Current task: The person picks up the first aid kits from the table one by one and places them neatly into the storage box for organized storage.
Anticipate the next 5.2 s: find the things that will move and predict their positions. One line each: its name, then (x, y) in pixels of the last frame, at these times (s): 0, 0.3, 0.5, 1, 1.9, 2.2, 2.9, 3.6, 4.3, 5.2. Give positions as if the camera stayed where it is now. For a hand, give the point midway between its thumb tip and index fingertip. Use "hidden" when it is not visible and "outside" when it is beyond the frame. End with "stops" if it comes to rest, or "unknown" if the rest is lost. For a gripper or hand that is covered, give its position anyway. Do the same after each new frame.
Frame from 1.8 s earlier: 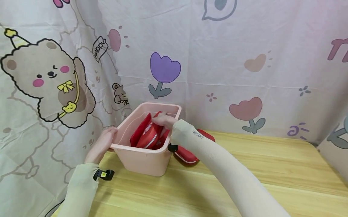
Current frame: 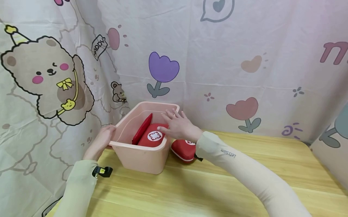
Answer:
red hard-shell first aid kit: (188, 147) (188, 147) (188, 147) (188, 147) (193, 143) (193, 143) (193, 145) (195, 146) hidden (198, 147)
right hand: (156, 123) (163, 122) (171, 122) (189, 128) (188, 139) (188, 140) (188, 141) (190, 143) unknown

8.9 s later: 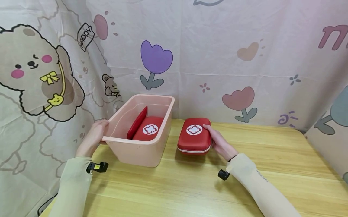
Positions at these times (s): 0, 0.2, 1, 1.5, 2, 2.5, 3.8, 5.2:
red hard-shell first aid kit: (195, 135) (195, 133) (196, 124) (196, 119) (193, 116) (190, 114) (181, 110) (165, 108)
right hand: (200, 128) (201, 125) (202, 116) (203, 111) (201, 107) (198, 105) (189, 101) (171, 98)

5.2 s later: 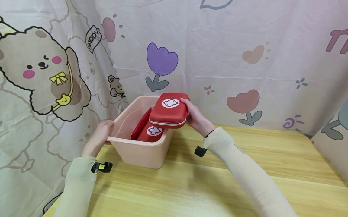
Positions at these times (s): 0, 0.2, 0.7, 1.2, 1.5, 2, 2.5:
red hard-shell first aid kit: (170, 110) (166, 109) (160, 108) (153, 108) (150, 108) (146, 112) hidden
right hand: (176, 100) (173, 100) (166, 99) (159, 96) (156, 97) (150, 100) unknown

